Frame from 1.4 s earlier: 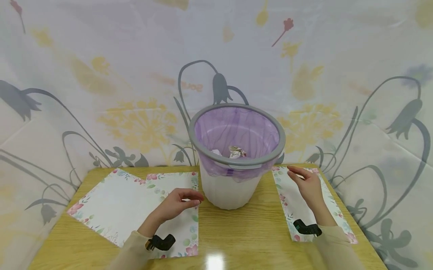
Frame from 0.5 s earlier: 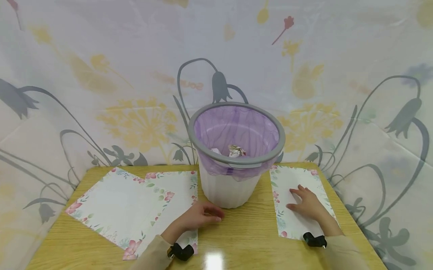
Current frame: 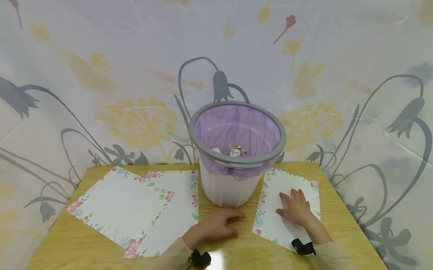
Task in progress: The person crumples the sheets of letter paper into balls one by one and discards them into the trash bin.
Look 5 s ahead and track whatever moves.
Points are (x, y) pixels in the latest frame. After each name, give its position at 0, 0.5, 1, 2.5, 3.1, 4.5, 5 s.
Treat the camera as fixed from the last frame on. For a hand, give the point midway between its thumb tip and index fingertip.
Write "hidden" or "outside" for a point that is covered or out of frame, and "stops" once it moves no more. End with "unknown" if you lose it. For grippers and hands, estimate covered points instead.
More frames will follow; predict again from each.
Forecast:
floral-bordered letter paper: (287, 209) (282, 212) (282, 214) (283, 213) (283, 212) (284, 219) (285, 216)
left hand: (243, 224) (251, 223) (250, 224) (250, 224) (250, 224) (251, 220) (257, 206)
right hand: (280, 202) (275, 204) (290, 195) (308, 190) (304, 192) (306, 197) (304, 201)

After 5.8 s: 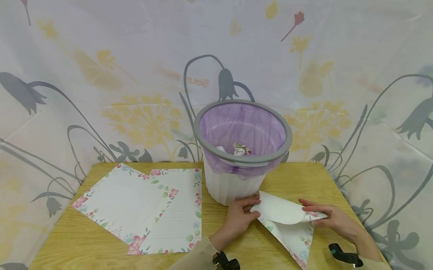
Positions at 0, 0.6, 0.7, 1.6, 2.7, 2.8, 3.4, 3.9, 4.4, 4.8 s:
floral-bordered letter paper: (290, 218) (288, 219) (288, 219) (291, 220) (292, 212) (292, 212) (287, 208) (280, 204) (282, 204) (284, 204)
left hand: (262, 207) (267, 209) (267, 209) (271, 209) (266, 200) (268, 201) (280, 206) (279, 205) (282, 208) (276, 201)
right hand: (307, 213) (305, 207) (304, 208) (295, 208) (305, 192) (304, 193) (299, 199) (291, 203) (292, 202) (298, 200)

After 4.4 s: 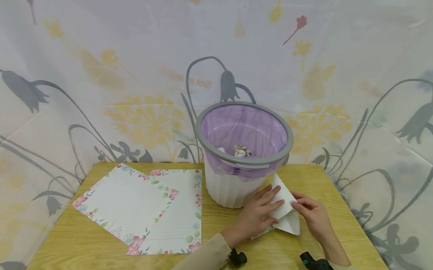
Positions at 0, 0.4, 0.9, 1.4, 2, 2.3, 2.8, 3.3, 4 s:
left hand: (282, 210) (277, 202) (282, 201) (281, 203) (282, 205) (281, 204) (283, 200) (281, 198) (279, 199)
right hand: (292, 204) (298, 202) (296, 199) (297, 197) (289, 205) (296, 207) (293, 204) (286, 202) (284, 201)

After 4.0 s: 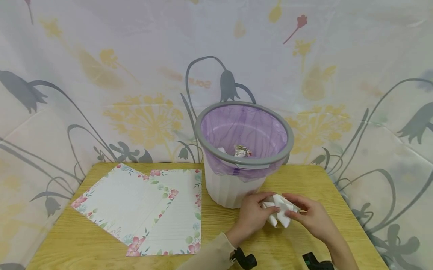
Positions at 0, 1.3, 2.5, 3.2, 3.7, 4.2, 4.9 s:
floral-bordered letter paper: (280, 210) (281, 210) (279, 212) (286, 216) (284, 220) (281, 219) (287, 220)
left hand: (280, 200) (279, 200) (276, 199) (279, 205) (284, 216) (279, 210) (279, 202)

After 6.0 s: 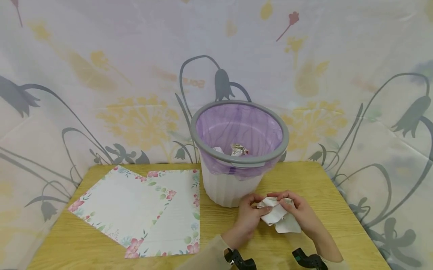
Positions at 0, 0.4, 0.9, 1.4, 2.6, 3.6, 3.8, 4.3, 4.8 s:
floral-bordered letter paper: (278, 213) (280, 213) (273, 208) (280, 203) (271, 217) (261, 214) (254, 213) (221, 208) (190, 192)
left hand: (271, 203) (271, 200) (268, 204) (274, 202) (267, 214) (259, 211) (251, 211) (220, 206) (189, 192)
right hand: (280, 199) (286, 201) (277, 204) (286, 197) (277, 216) (269, 208) (268, 206) (281, 185) (291, 157)

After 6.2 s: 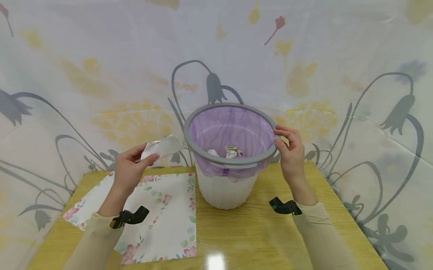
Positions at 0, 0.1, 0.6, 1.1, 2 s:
floral-bordered letter paper: (162, 147) (162, 145) (159, 132) (171, 121) (204, 121)
left hand: (158, 150) (157, 147) (155, 134) (167, 120) (203, 115)

